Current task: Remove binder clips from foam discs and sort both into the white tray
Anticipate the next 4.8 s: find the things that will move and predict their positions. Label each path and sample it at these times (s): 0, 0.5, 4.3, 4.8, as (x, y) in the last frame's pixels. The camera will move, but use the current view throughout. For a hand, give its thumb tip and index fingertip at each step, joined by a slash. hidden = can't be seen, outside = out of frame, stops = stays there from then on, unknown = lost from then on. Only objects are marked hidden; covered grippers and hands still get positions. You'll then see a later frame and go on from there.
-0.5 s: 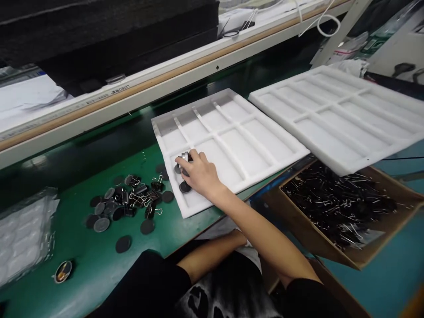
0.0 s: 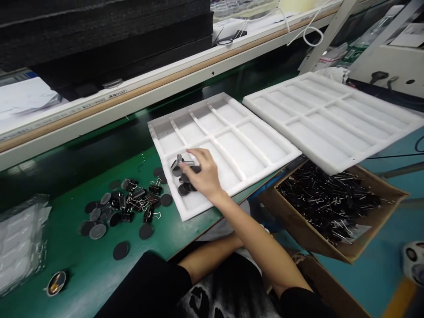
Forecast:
handful of black binder clips: hidden hidden outside (304, 35)
right hand: (183, 161)/(186, 151) (320, 193)/(309, 184) outside (266, 54)/(257, 30)

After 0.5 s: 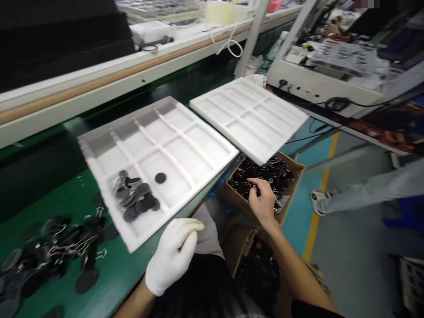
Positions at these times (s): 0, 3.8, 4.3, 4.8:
handful of black binder clips: hidden (336, 146) (187, 71) (2, 241)
right hand: (256, 187)/(248, 180) (316, 142)/(312, 131) (155, 88)/(143, 60) outside

